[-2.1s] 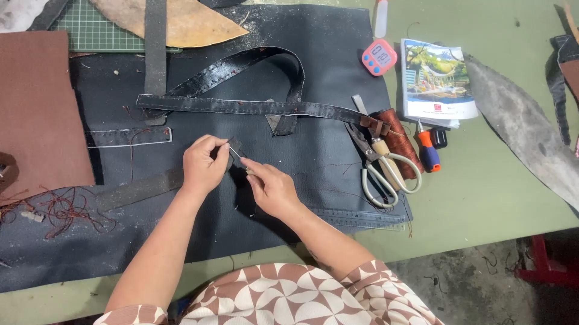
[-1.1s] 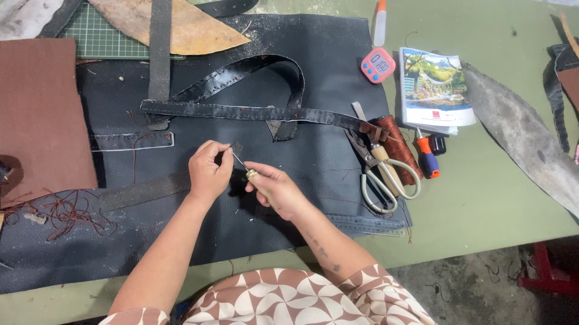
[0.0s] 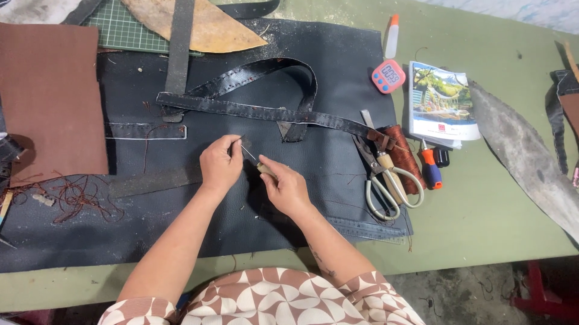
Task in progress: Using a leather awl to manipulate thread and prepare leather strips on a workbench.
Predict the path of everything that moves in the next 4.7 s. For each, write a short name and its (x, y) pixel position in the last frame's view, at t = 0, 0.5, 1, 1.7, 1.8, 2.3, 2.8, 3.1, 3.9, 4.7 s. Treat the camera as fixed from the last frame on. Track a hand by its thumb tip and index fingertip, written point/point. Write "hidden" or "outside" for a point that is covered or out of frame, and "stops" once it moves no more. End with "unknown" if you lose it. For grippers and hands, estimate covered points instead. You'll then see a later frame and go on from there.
brown leather strip with grey back: (181, 176) (181, 176) (183, 176) (183, 175) (183, 175) (184, 175) (185, 175) (187, 175) (175, 187) (160, 161)
left hand: (239, 141)/(241, 140) (238, 140)/(241, 138) (241, 143)/(244, 142) (241, 144)/(245, 144) (241, 144)/(245, 144) (242, 145)/(246, 146) (241, 146)/(247, 146) (241, 146)/(247, 146) (229, 148)/(226, 146) (222, 150)/(226, 147)
right hand: (264, 175)/(261, 157) (262, 171)/(257, 157) (262, 178)/(256, 163) (261, 178)/(256, 164) (261, 179)/(255, 165) (262, 178)/(257, 164) (263, 178)/(258, 164) (261, 179)/(257, 165) (259, 174)/(257, 155) (251, 177)/(253, 160)

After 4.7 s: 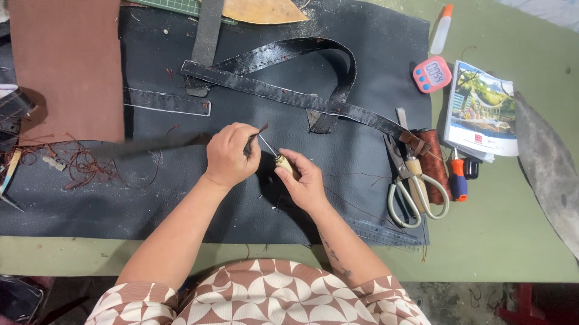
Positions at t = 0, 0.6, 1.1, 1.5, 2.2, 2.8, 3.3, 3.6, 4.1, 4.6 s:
brown leather strip with grey back: (185, 141) (193, 123) (195, 123) (195, 125) (203, 138) (198, 140) (203, 142) stops
left hand: (251, 136)/(257, 134) (256, 132)/(258, 128) (255, 130)/(257, 127) (255, 129)/(256, 128) (266, 136)/(265, 135) (264, 138)/(263, 142) (265, 136)/(266, 140) stops

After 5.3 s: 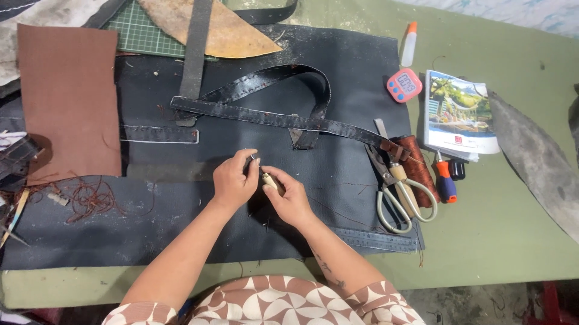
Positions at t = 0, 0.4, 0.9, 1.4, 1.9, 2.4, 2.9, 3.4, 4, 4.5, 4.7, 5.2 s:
wooden-handled awl: (268, 180) (271, 174) (280, 171) (266, 189) (265, 188) (266, 191) (263, 192) (266, 190) (269, 185) (267, 186) (268, 187) (263, 187)
brown leather strip with grey back: (192, 171) (196, 174) (192, 181) (180, 188) (227, 200) (225, 202) (224, 200) (228, 198) (182, 172) (188, 168) (187, 169) (188, 178)
length of brown thread: (337, 213) (337, 213) (337, 213) (337, 213) (337, 213) (323, 212) (324, 212) (326, 211) (326, 211) (326, 211) (326, 211) (322, 208)
left hand: (255, 159)/(256, 154) (256, 159)/(254, 149) (233, 158)/(235, 155) (240, 185)/(233, 173) (242, 162)/(259, 166) (248, 168)/(249, 168) (240, 159)/(233, 155) (229, 139)/(227, 129) (230, 156)/(239, 148) (252, 165)/(251, 159) (252, 166)/(249, 161) (240, 160)/(241, 163)
right hand: (266, 187)/(264, 169) (269, 181)/(268, 163) (277, 176)/(276, 163) (262, 195)/(263, 180) (262, 194)/(261, 179) (262, 196)/(261, 184) (260, 196)/(258, 185) (263, 193)/(259, 181) (264, 190)/(264, 176) (264, 191)/(263, 178) (264, 190)/(262, 177) (261, 191)/(254, 177)

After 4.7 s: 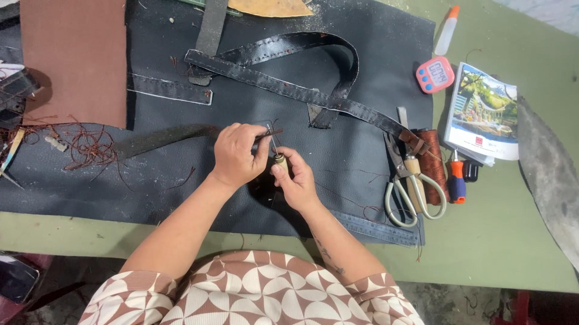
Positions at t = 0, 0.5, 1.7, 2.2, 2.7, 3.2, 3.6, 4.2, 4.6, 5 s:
wooden-handled awl: (280, 162) (275, 161) (275, 162) (277, 163) (277, 162) (280, 173) (283, 171) (275, 163) (280, 172) (280, 174)
brown leather strip with grey back: (199, 131) (201, 140) stops
length of brown thread: (337, 195) (333, 191) (275, 134) (277, 138) (276, 135) (279, 142) stops
left hand: (269, 137)/(266, 132) (258, 129)/(258, 133) (251, 125)/(255, 130) (260, 127)/(261, 127) (255, 126)/(259, 128) (257, 129)/(258, 130) (260, 128)/(263, 129) (252, 126)/(255, 131) stops
right hand: (277, 165)/(275, 150) (273, 165)/(268, 150) (271, 167)/(271, 152) (272, 166)/(270, 154) (271, 167)/(273, 153) (279, 165)/(266, 161) (283, 163)/(272, 157) (269, 169)/(272, 155) (277, 165)/(265, 160) (275, 168)/(266, 160)

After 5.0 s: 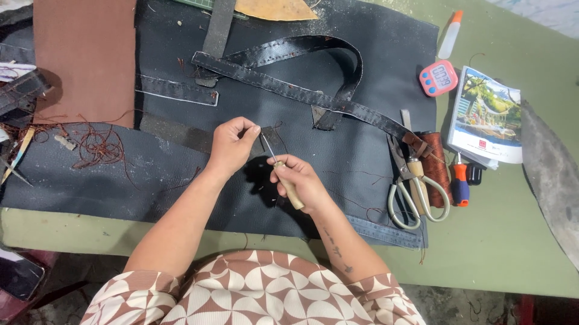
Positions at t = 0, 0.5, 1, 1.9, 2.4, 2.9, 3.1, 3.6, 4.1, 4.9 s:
wooden-handled awl: (283, 174) (277, 169) (273, 168) (275, 174) (301, 159) (390, 185) (449, 212) (575, 281) (465, 226) (324, 148)
brown leather strip with grey back: (206, 141) (206, 141) (205, 142) (207, 142) (211, 142) (211, 144) (212, 145) (203, 141) (199, 144) (261, 114)
length of brown thread: (283, 143) (284, 144) (282, 143) (272, 150) (285, 143) (343, 153) (365, 162) (360, 170) (325, 179) (324, 173)
left hand: (254, 128)/(259, 132) (264, 129)/(266, 131) (254, 127)/(258, 132) (257, 122)/(261, 132) (269, 139)/(265, 144) (272, 142)/(272, 146) (274, 142)/(272, 146) (258, 130)/(250, 138) (255, 137)/(264, 138) (273, 155)/(272, 143)
right hand: (278, 168)/(270, 160) (272, 173)/(270, 163) (268, 173)/(268, 163) (268, 177)/(264, 167) (298, 154)/(293, 145) (397, 178)/(390, 164) (463, 200)/(452, 184) outside (447, 214)/(457, 195) (311, 140)/(321, 116)

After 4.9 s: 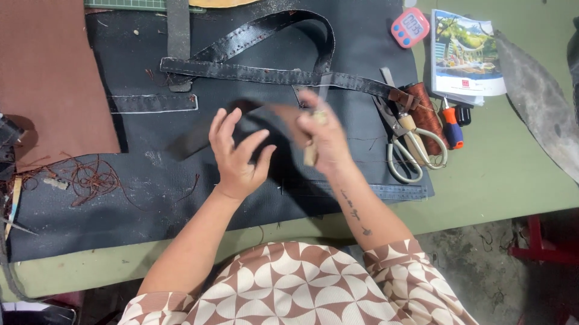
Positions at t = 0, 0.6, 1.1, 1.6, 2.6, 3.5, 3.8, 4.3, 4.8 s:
wooden-handled awl: (317, 125) (300, 150) (282, 165) (267, 159) (255, 147) (254, 148) (254, 147) (255, 147) (260, 145)
brown leather strip with grey back: (246, 106) (306, 103) (296, 100) (294, 100) (293, 98) (293, 100) (293, 100) (297, 98) (303, 100)
left hand: (269, 143)/(265, 132) (276, 143)/(278, 146) (242, 124)/(236, 112) (230, 121)/(236, 111) (222, 117)/(225, 111) (226, 121)/(235, 115) (226, 121)/(235, 114) (230, 116)/(231, 110) (235, 117)/(238, 114)
right hand: (302, 120)/(306, 93) (285, 140)/(302, 124) (266, 168)/(268, 148) (262, 162)/(261, 140) (255, 153)/(250, 131) (256, 151)/(248, 132) (256, 151)/(248, 132) (256, 151)/(249, 130) (260, 150)/(253, 131)

